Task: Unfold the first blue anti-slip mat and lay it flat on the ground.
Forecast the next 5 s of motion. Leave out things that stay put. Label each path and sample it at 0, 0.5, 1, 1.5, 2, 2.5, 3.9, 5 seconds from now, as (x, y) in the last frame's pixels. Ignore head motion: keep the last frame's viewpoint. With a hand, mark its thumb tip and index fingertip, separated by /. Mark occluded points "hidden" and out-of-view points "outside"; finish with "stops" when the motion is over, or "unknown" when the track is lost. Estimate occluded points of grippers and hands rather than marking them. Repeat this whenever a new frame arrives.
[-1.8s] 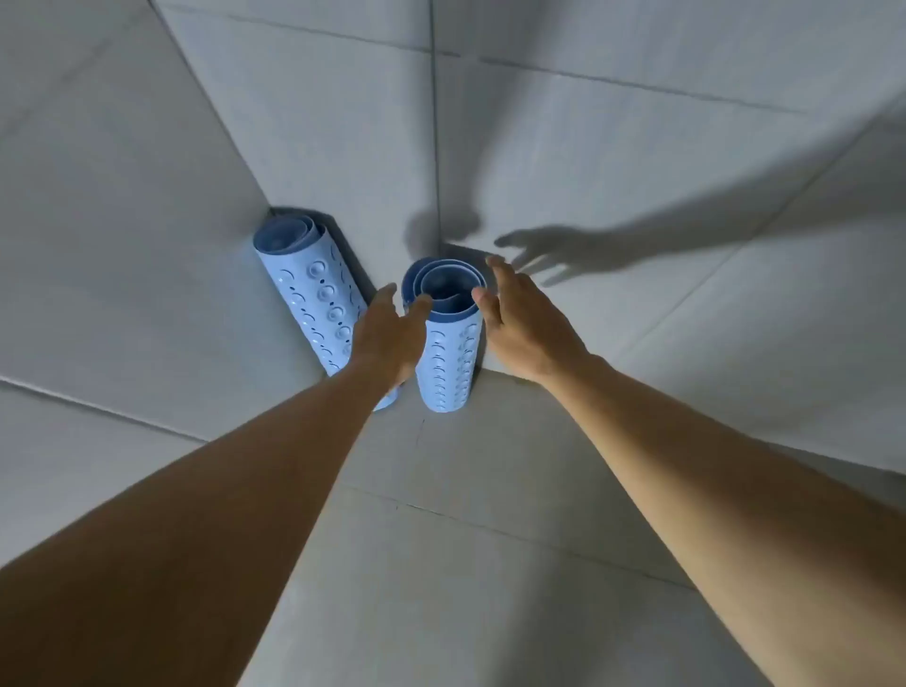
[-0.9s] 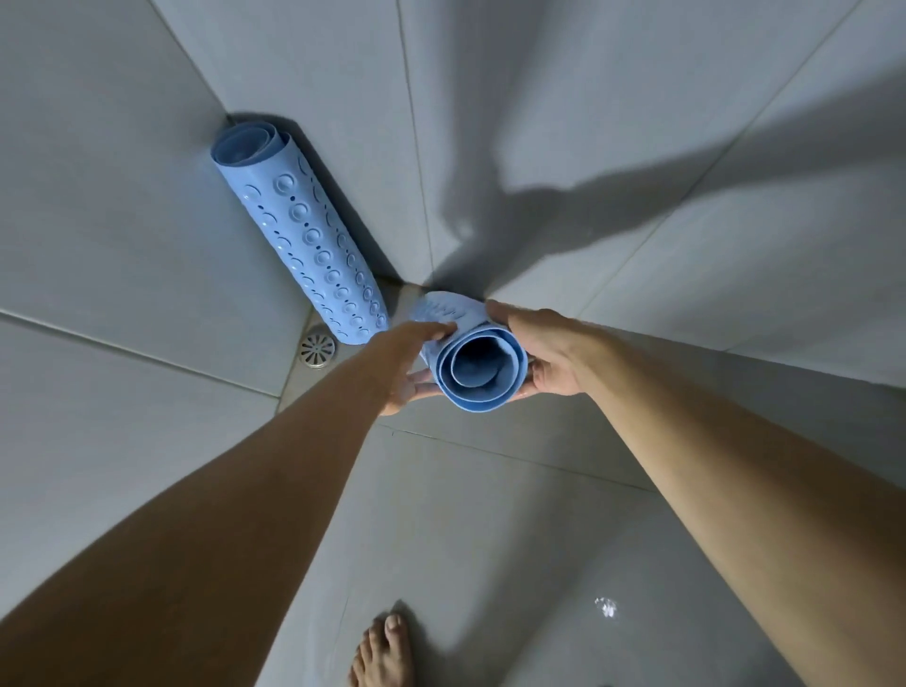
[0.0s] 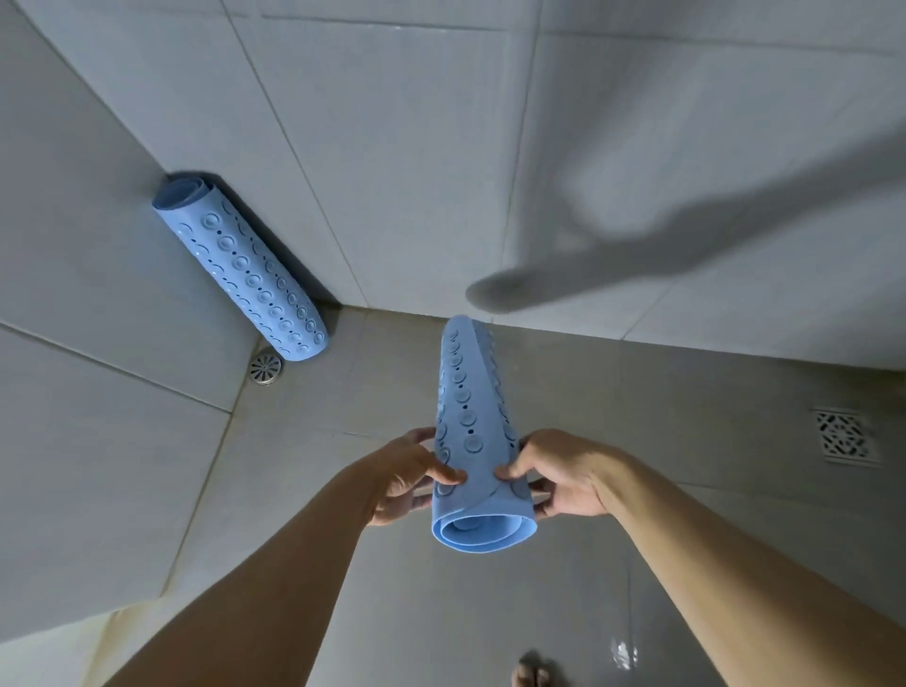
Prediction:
blue anti-slip bath mat: (476, 425) (545, 482) (531, 472) (531, 473) (508, 461) (508, 459) (511, 456) (526, 456)
left hand: (464, 494)/(455, 439) (528, 538)/(526, 485) (514, 535)/(518, 494) (499, 484)/(498, 480) (489, 492)/(478, 465) (494, 488)/(483, 456) (519, 493)/(499, 454) (544, 499)/(524, 459)
right hand: (502, 484)/(489, 470) (559, 548)/(552, 501) (541, 544)/(537, 487) (529, 508)/(551, 483) (526, 498)/(542, 464) (517, 507)/(548, 464) (547, 490)/(586, 456) (602, 503)/(637, 468)

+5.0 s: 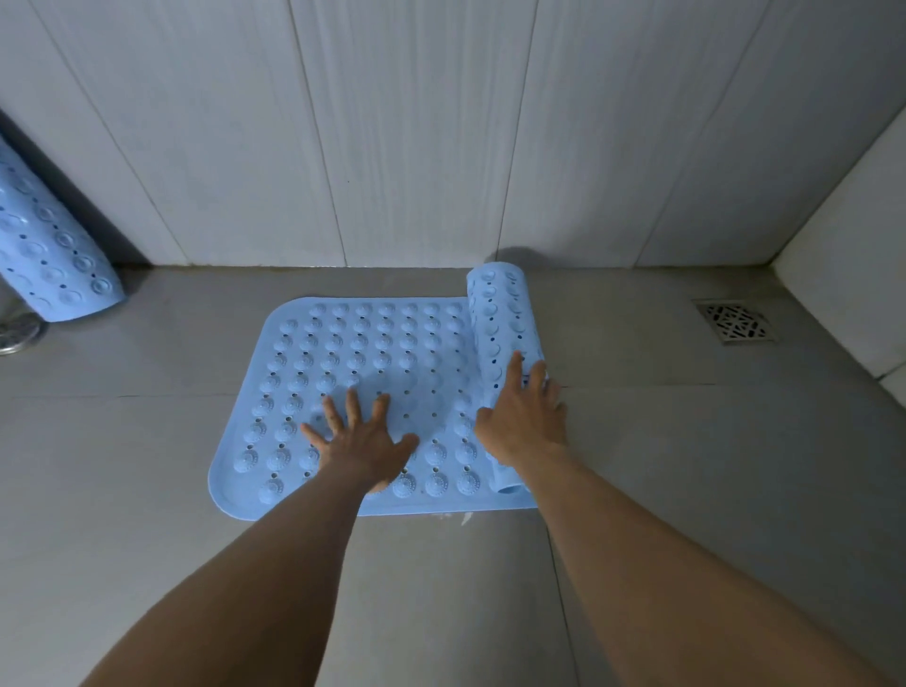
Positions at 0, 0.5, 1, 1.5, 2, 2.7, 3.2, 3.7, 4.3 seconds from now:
blue anti-slip bath mat: (389, 390) (403, 395) (424, 402) (451, 396) (463, 398) (460, 397) (477, 384) stops
left hand: (412, 429)/(383, 389) (478, 418)/(461, 383) (523, 429)/(501, 391) (577, 428)/(542, 393) (588, 440)/(566, 393) (578, 424)/(558, 382) (384, 349)/(365, 322) (366, 331)/(354, 304) (362, 324)/(356, 296)
right hand: (484, 407)/(518, 351) (527, 411)/(556, 358) (577, 426)/(592, 385) (636, 425)/(645, 399) (647, 437)/(661, 411) (642, 426)/(661, 415) (444, 348)/(459, 318) (393, 337)/(396, 306) (397, 327)/(411, 299)

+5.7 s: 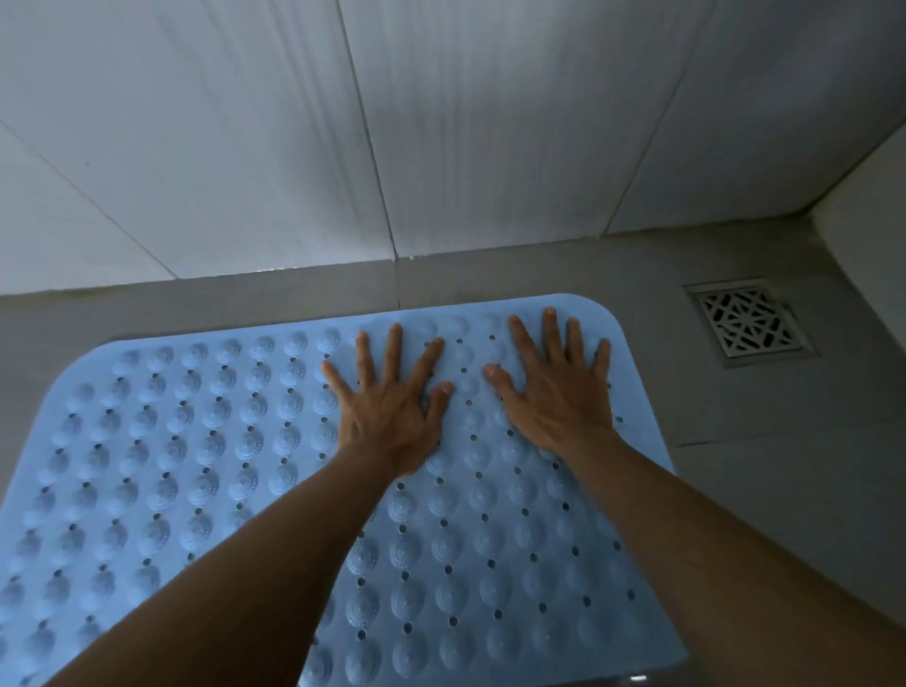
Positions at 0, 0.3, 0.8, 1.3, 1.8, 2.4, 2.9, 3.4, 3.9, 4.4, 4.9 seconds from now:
left hand: (447, 381)/(433, 332) (446, 376)/(435, 329) (436, 383)/(421, 331) (141, 560)/(118, 491) (122, 581)/(94, 509) (117, 577)/(98, 504) (425, 531)/(399, 460) (460, 530)/(418, 453) (463, 526)/(431, 452) (439, 564)/(405, 473) (7, 617)/outside
right hand: (494, 365)/(522, 314) (496, 360)/(520, 311) (487, 371)/(517, 322) (209, 533)/(257, 451) (169, 569)/(219, 477) (189, 549)/(235, 468) (509, 508)/(536, 437) (521, 505)/(531, 441) (516, 505)/(529, 436) (499, 517)/(516, 445) (164, 563)/(199, 438)

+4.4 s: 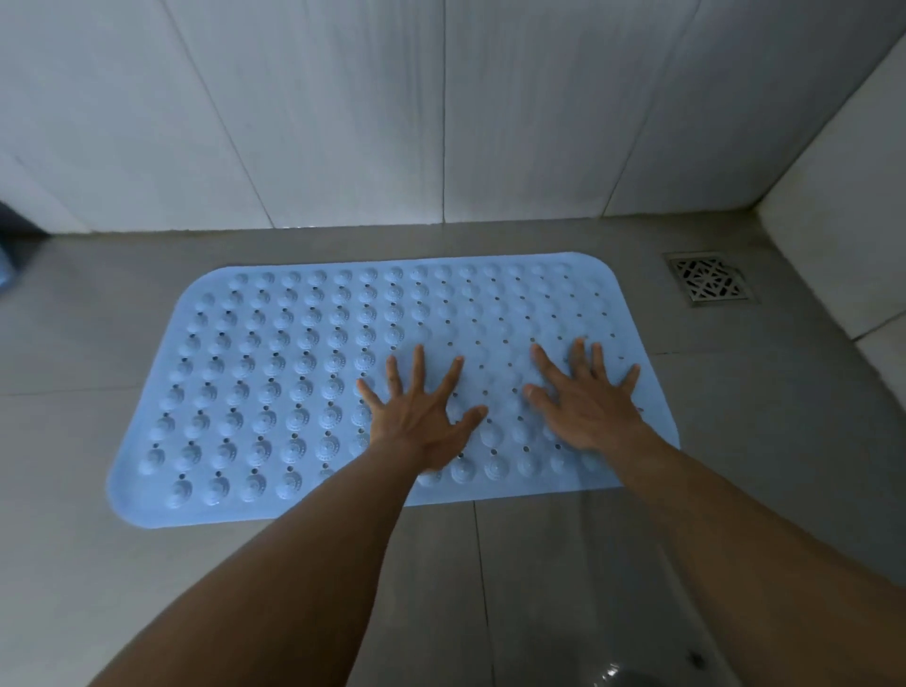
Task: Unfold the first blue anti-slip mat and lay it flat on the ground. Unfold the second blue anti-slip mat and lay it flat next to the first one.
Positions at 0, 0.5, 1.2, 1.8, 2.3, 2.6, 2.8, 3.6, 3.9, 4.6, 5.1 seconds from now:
blue anti-slip bath mat: (4, 266) (4, 266) (4, 266) (4, 266) outside outside outside outside outside outside (145, 617)
left hand: (487, 403)/(459, 352) (259, 344)/(237, 275) outside outside outside outside outside outside outside outside outside/(88, 571)
right hand: (526, 383)/(538, 342) (340, 334)/(356, 271) outside outside outside outside outside outside outside outside outside/(138, 480)

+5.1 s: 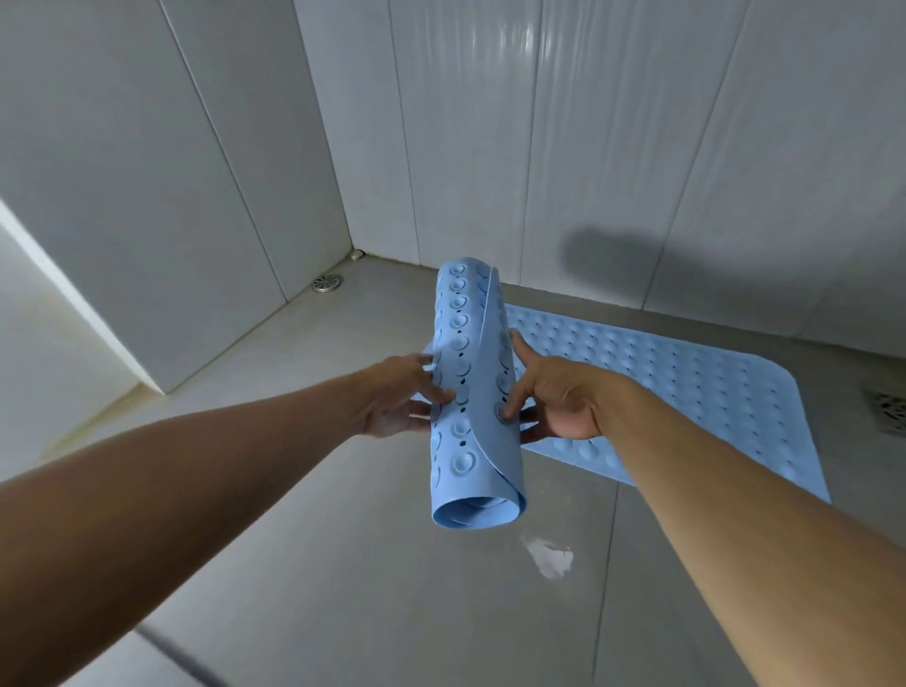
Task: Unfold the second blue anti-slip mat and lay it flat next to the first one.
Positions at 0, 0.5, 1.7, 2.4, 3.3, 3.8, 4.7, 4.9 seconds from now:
blue anti-slip bath mat: (473, 390) (434, 565) (466, 616) (498, 637) (507, 638) (500, 632) (517, 640) (527, 644)
left hand: (450, 402)/(456, 365) (413, 569)/(448, 513) (466, 577)/(480, 518) (487, 595)/(486, 518) (477, 603)/(461, 513) (459, 566)/(459, 515) (448, 580)/(439, 501) (435, 571)/(440, 501)
right hand: (498, 421)/(496, 330) (459, 634)/(438, 575) (507, 638)/(539, 591) (517, 649)/(550, 594) (524, 652)/(567, 604) (508, 623)/(548, 581) (481, 625)/(540, 579) (501, 632)/(559, 586)

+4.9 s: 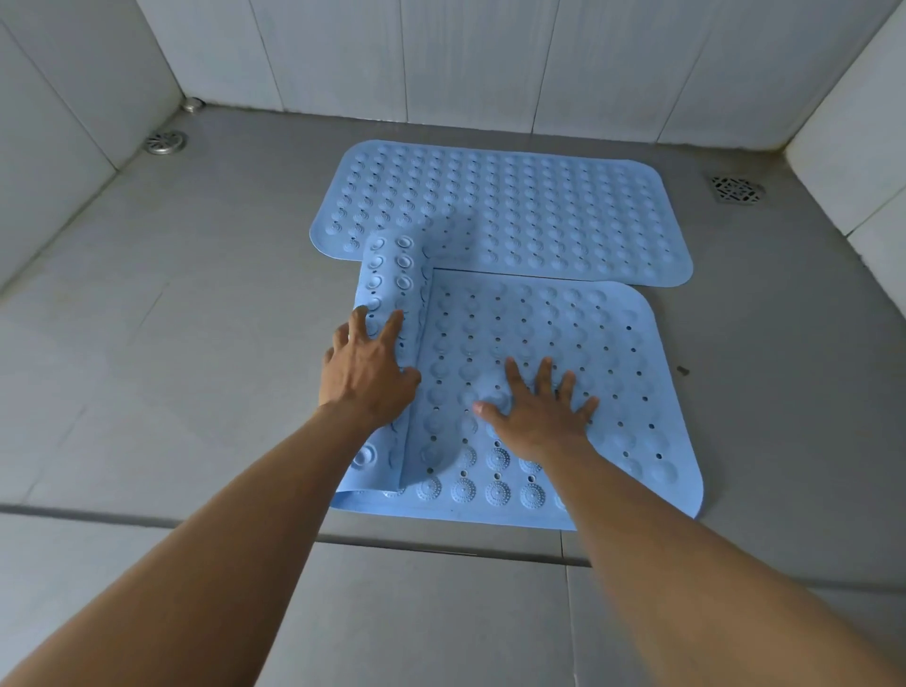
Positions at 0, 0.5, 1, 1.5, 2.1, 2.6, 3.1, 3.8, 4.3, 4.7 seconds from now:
blue anti-slip bath mat: (507, 385) (500, 387) (518, 383) (518, 385) (522, 385) (508, 394) (484, 391) (484, 387) (482, 390) (510, 395)
left hand: (410, 367)/(397, 310) (367, 351)/(358, 319) (355, 371)/(355, 326) (359, 368)/(348, 328) (311, 370)/(313, 326) (302, 377)/(291, 326) (329, 365)/(284, 340) (350, 365)/(333, 332) (352, 365)/(334, 331) (349, 339)/(328, 323)
right hand: (477, 399)/(514, 357) (451, 391)/(489, 354) (443, 385)/(480, 348) (455, 389)/(499, 351) (482, 394)/(529, 356) (497, 389)/(533, 357) (538, 396)/(594, 362) (554, 392)/(611, 356) (557, 392)/(623, 354) (558, 357)/(604, 335)

